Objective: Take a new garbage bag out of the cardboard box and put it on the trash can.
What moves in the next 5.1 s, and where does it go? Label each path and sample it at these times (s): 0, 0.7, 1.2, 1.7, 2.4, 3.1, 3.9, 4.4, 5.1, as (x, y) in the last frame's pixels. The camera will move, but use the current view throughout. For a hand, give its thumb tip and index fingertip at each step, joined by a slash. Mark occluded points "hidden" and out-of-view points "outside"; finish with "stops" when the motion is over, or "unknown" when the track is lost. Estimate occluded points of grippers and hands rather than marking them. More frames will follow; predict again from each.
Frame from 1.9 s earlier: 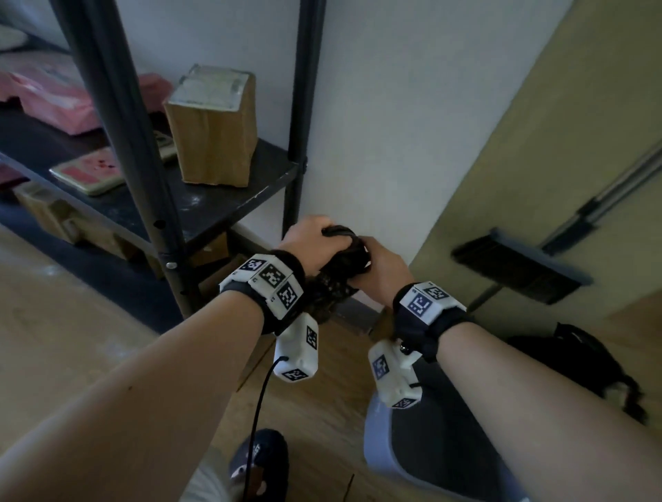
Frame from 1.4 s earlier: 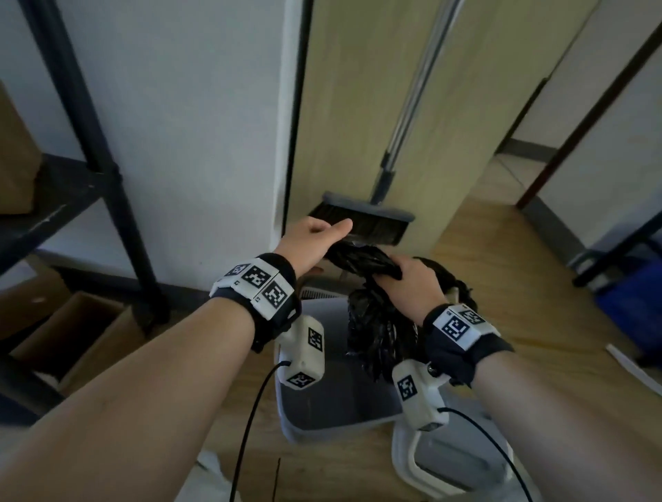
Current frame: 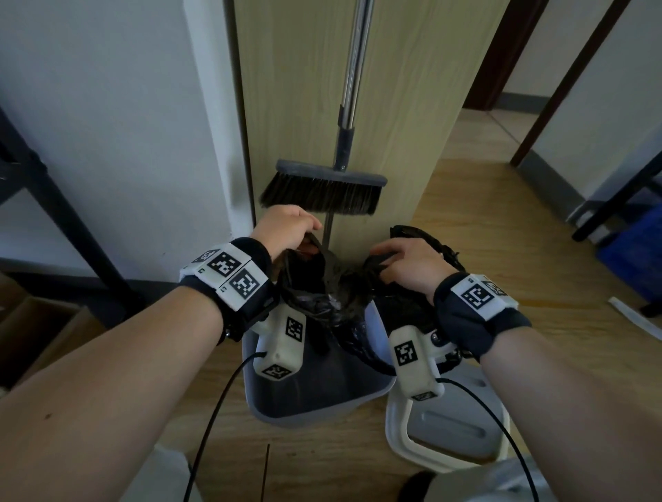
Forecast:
black garbage bag: (339, 295) (349, 297) (329, 292) (324, 277) (336, 280) (339, 285) (336, 274) (330, 280) (332, 292)
left hand: (310, 219)/(324, 224) (331, 262)/(330, 269) (298, 239)/(298, 254) (300, 240)/(309, 249) (260, 227)/(261, 224) (277, 246)/(279, 238) (289, 246)/(295, 232) (287, 249)/(307, 242) (291, 259)/(291, 249)
right hand: (378, 278)/(368, 253) (382, 244)/(362, 238) (351, 226)/(356, 248) (328, 261)/(337, 261) (386, 255)/(391, 256) (362, 265)/(380, 251) (348, 264)/(370, 275) (351, 183)/(360, 208) (369, 243)/(344, 261)

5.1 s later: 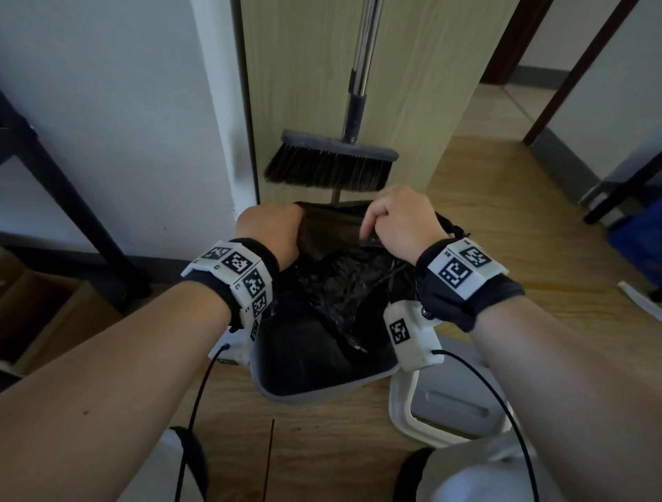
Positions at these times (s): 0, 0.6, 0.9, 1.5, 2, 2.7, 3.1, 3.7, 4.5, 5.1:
black garbage bag: (341, 271) (341, 270) (333, 278) (335, 289) (335, 311) (317, 307) (316, 307) (321, 305) (307, 298) (312, 299)
left hand: (298, 236)/(298, 225) (277, 245)/(285, 225) (268, 232)/(285, 203) (305, 245)/(325, 220) (267, 283)/(289, 258) (241, 286)/(251, 266) (245, 287)/(249, 293) (254, 282)/(249, 279) (251, 304)/(249, 282) (221, 332)/(223, 334)
right hand: (381, 220)/(355, 238) (420, 259)/(408, 257) (414, 267)/(395, 265) (382, 241)/(364, 222) (405, 254)/(377, 241) (392, 267)/(369, 255) (384, 275)/(374, 275) (386, 286)/(381, 273) (382, 309)/(377, 306) (413, 328)/(408, 322)

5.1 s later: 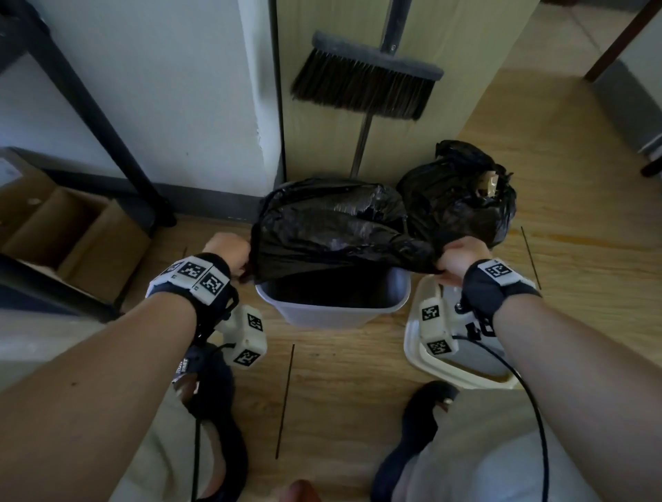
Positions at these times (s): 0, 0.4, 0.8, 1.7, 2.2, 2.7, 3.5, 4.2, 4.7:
black garbage bag: (336, 230) (334, 230) (331, 238) (325, 251) (326, 244) (318, 243) (315, 245) (318, 253) (324, 255)
left hand: (245, 256)/(247, 259) (259, 220)/(263, 217) (297, 301)/(293, 265) (261, 298)/(250, 302) (246, 295)/(254, 295) (240, 278)/(235, 286) (243, 288)/(243, 273) (240, 238)/(247, 240) (236, 228)/(240, 228)
right hand: (439, 265)/(433, 260) (416, 217)/(420, 232) (382, 283)/(380, 262) (390, 307)/(403, 318) (384, 308)/(401, 319) (378, 299)/(395, 308) (376, 305)/(383, 306) (385, 262)/(376, 254) (409, 245)/(398, 244)

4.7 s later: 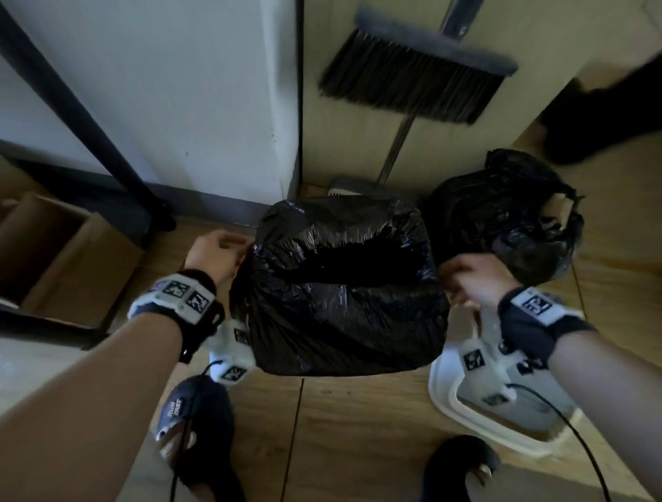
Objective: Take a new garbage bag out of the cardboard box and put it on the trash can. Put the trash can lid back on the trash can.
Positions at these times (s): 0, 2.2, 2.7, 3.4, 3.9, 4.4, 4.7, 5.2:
black garbage bag: (344, 285) (334, 310) (328, 308) (295, 275) stops
gray and white swing lid: (502, 388) (502, 388) (502, 388) (502, 388) (502, 388) (531, 374) (538, 375) (626, 398)
left hand: (241, 250)/(247, 249) (299, 310)/(302, 299) (274, 326)/(293, 256) (469, 254)/(462, 227) (545, 315)/(529, 306) (487, 339)/(455, 309) (486, 353)/(485, 298) (520, 343)/(524, 294)
right hand: (451, 283)/(437, 281) (344, 311)/(344, 306) (373, 353)/(342, 284) (503, 283)/(488, 266) (612, 375)/(593, 370) (572, 404)/(576, 390) (578, 405)/(573, 385) outside

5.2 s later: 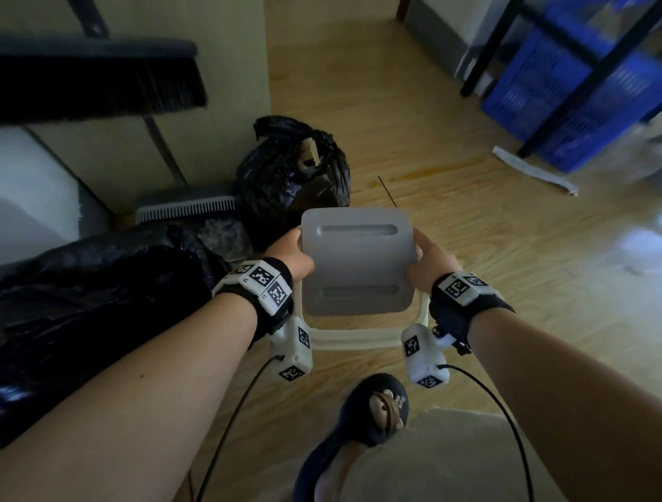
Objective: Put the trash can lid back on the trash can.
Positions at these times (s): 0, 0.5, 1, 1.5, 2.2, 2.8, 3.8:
black garbage bag: (93, 311) (93, 311) (93, 311) (93, 311) (93, 311) (188, 384) (56, 326)
gray and white swing lid: (358, 271) (262, 239) (101, 269) (88, 299) (93, 322) (92, 317) outside
gray plastic trash can: (93, 321) (93, 321) (93, 321) (93, 321) (93, 321) (162, 407) (61, 383)
left hand: (306, 268)/(305, 229) (176, 230)/(184, 205) outside outside outside (30, 372)/outside outside
right hand: (416, 267)/(408, 223) (349, 222)/(326, 173) (187, 231)/(158, 191) (163, 288)/(151, 238) (178, 322)/(150, 238) (180, 328)/(150, 232) (37, 325)/(59, 238)

